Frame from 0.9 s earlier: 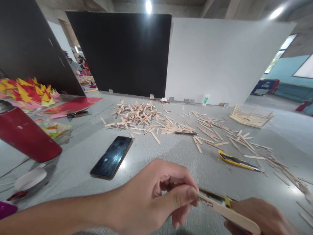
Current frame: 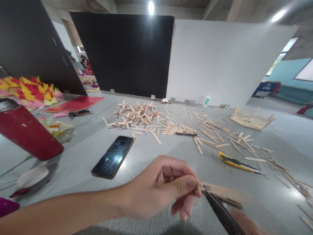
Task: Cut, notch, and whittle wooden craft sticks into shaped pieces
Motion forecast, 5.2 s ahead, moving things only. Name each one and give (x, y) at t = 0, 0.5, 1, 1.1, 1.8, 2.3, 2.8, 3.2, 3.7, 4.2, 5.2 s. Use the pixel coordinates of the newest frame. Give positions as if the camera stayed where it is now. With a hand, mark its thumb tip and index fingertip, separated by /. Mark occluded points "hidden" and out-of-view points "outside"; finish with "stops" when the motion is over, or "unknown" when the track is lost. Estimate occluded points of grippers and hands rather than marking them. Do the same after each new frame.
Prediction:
scissors with red and yellow handles: hidden hidden hidden (223, 194) (234, 185) (249, 198) stops
wooden craft stick with pen marks: (223, 193) (210, 164) (201, 160) (197, 158) (191, 182) (202, 214) (197, 191) (185, 162) (194, 143) (194, 149) (194, 149)
plain wooden craft stick: (156, 138) (156, 138) (156, 138) (156, 138) (156, 138) (156, 138) (156, 138) (156, 138) (156, 138) (156, 138) (183, 136)
left hand: (207, 179)/(197, 199) (198, 162)/(195, 183) (193, 162)/(195, 174) (188, 159)/(190, 171) (193, 182)/(190, 188) (201, 213)/(193, 227) (187, 189)/(181, 203) (183, 175)/(182, 177) (194, 152)/(191, 148) (161, 135)/(161, 132) (173, 142)/(172, 139)

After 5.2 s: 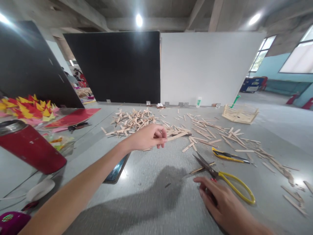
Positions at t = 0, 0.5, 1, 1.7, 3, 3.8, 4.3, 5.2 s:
scissors with red and yellow handles: (220, 176) (220, 176) (220, 176) (220, 176) (246, 168) (240, 167) stops
plain wooden craft stick: (175, 136) (162, 139) (166, 146) (175, 160) (159, 145) (176, 151) (163, 136) (153, 131)
short wooden craft stick: hidden hidden hidden hidden hidden (177, 176) (178, 203) (174, 168)
slim metal carving blade: (202, 169) (202, 169) (202, 169) (202, 169) (219, 162) stops
left hand: (167, 143)/(167, 140) (162, 146)/(162, 141) unknown
right hand: (201, 190)/(193, 184) (203, 190)/(194, 183) (208, 178)/(203, 172) (215, 172)/(207, 164) (222, 160)/(218, 156) (186, 178)/(180, 185) (188, 201)/(186, 212) unknown

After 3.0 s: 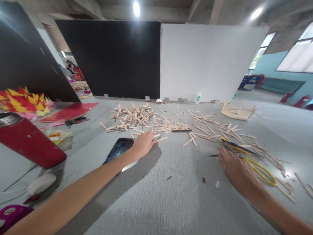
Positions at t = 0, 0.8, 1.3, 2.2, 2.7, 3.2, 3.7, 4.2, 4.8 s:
plain wooden craft stick: (160, 140) (179, 145) (166, 130) (157, 125) (156, 123) (153, 120) (153, 119) (154, 119) (154, 115)
short wooden craft stick: hidden (179, 168) (179, 193) (174, 161) (172, 148) (141, 163) (155, 142) (192, 163) (184, 130)
left hand: (158, 143)/(158, 137) (177, 157)/(171, 156) (167, 137)/(160, 144) (158, 128)/(150, 139) (156, 127)/(150, 137) (154, 122)/(146, 134) (152, 121)/(143, 133) (151, 121)/(150, 132) (151, 118)/(151, 130)
right hand: (222, 154)/(218, 150) (188, 170)/(183, 177) (190, 191)/(188, 201) unknown

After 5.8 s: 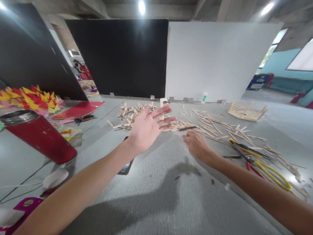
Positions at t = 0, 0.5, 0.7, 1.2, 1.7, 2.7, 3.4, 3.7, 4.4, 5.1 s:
plain wooden craft stick: (162, 104) hidden hidden hidden (156, 109) (153, 105) (149, 102) (150, 102) (157, 109) (195, 193)
short wooden craft stick: (181, 136) (185, 139) (187, 141) (187, 141) (187, 141) (157, 181) (173, 145) (177, 135) (201, 156) hidden
left hand: (151, 106)/(170, 109) (160, 110)/(184, 114) (157, 109)/(176, 111) (157, 114)/(174, 107) (169, 119)/(173, 104) (163, 114)/(166, 114) (159, 114)/(161, 115) (160, 114)/(162, 115) (164, 118)/(162, 130) (188, 184)/(187, 193)
right hand: (179, 141)/(178, 136) (172, 146)/(157, 149) (183, 141)/(171, 131) (192, 112)/(178, 116) (177, 129)/(176, 129) (165, 187)/(164, 187) (146, 223)/(151, 226) (173, 143)/(172, 138) (206, 161)/(205, 166) (193, 136)/(191, 130)

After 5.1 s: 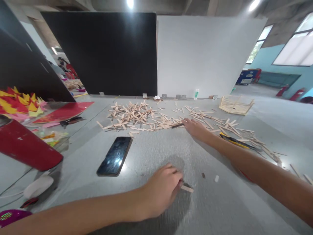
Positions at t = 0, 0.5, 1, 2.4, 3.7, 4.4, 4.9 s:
plain wooden craft stick: (186, 188) (183, 186) (179, 181) (175, 179) stops
black pen: (179, 125) (190, 128) (197, 159) (192, 164) (192, 164) (194, 145) (194, 163)
left hand: (179, 180)/(179, 189) (188, 207)/(184, 188) (177, 208)/(179, 191) stops
right hand: (185, 133)/(183, 126) (184, 131)/(185, 128) (179, 172)/(187, 177) (176, 174)/(190, 182) (176, 175)/(190, 182) (187, 145)/(196, 158) (177, 172)/(190, 180)

